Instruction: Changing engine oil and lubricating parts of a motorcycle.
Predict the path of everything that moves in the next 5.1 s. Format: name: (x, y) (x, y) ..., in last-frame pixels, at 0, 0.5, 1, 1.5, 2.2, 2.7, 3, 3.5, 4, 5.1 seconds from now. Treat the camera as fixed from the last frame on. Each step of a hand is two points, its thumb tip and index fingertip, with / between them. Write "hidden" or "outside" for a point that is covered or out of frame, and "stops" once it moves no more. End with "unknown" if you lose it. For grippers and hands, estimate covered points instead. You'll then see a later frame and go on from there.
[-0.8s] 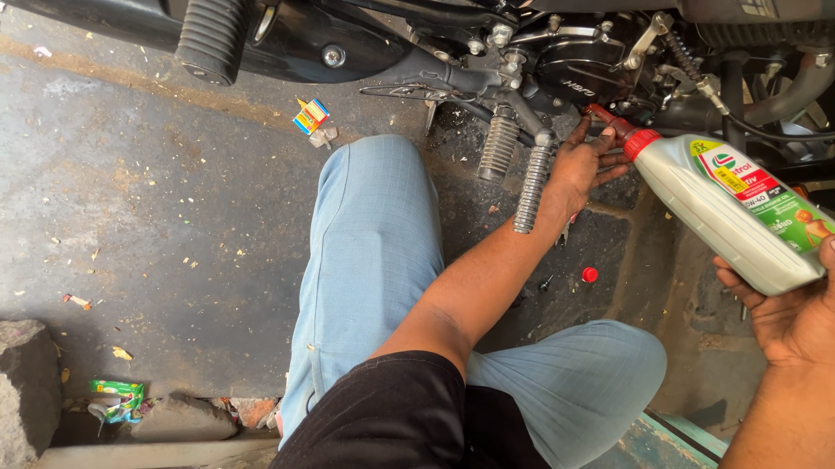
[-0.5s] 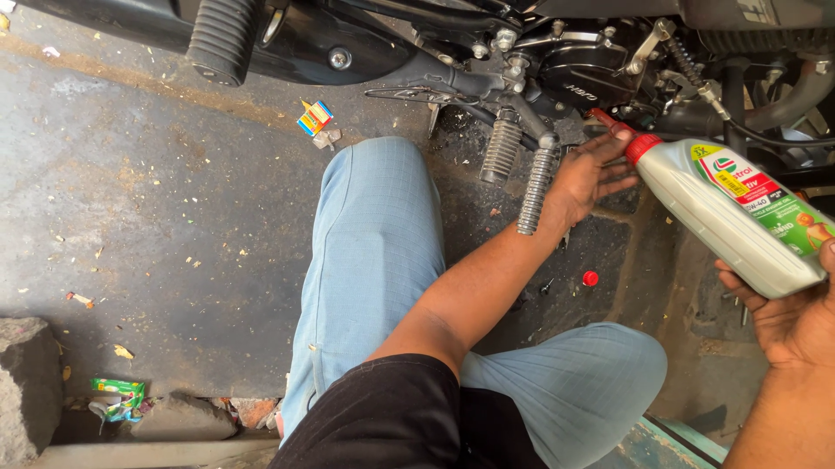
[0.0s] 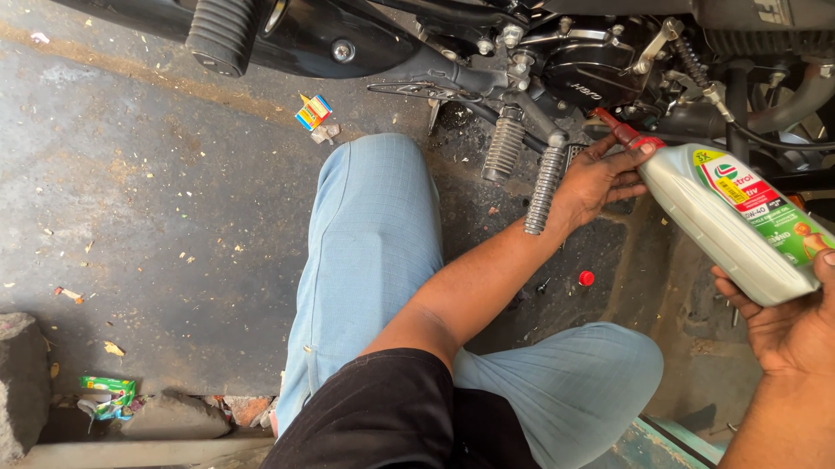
silver Castrol oil bottle with red spout: (733, 219) (732, 219) (735, 210) (737, 211) (732, 214) (731, 219) (731, 218) (730, 219) (733, 216) (714, 226)
left hand: (647, 149)/(624, 138) (643, 156)/(627, 139) (632, 158)/(616, 138) (636, 159)/(618, 138) (637, 163)/(629, 137) (640, 166)/(626, 137) stops
right hand: (829, 258)/(775, 241) (768, 265)/(785, 239) (761, 253)/(803, 226) (760, 253)/(797, 227) (747, 256)/(788, 232) (747, 260)/(786, 239) (749, 258)/(785, 238) (749, 259)/(785, 238) (760, 258)/(779, 249) (724, 269)/(778, 249)

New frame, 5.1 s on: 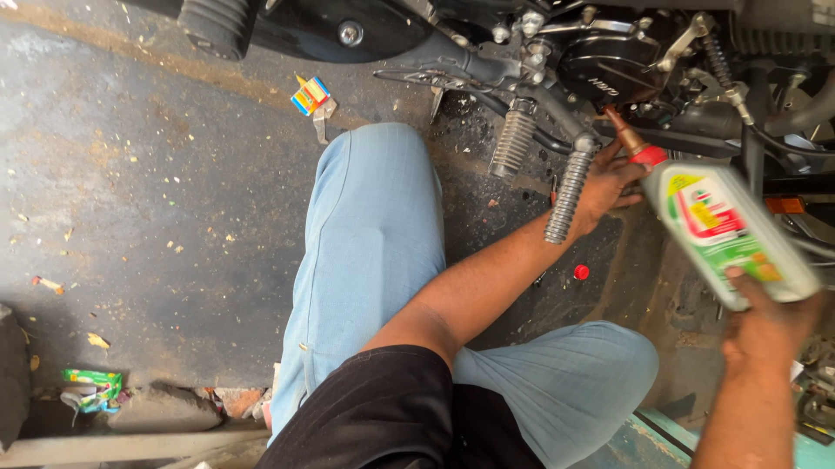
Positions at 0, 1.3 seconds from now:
silver Castrol oil bottle with red spout: (720, 229) (571, 326)
left hand: (649, 170)/(625, 141) (504, 300)/(508, 277)
right hand: (728, 274)/(784, 255) (580, 334)/(590, 316)

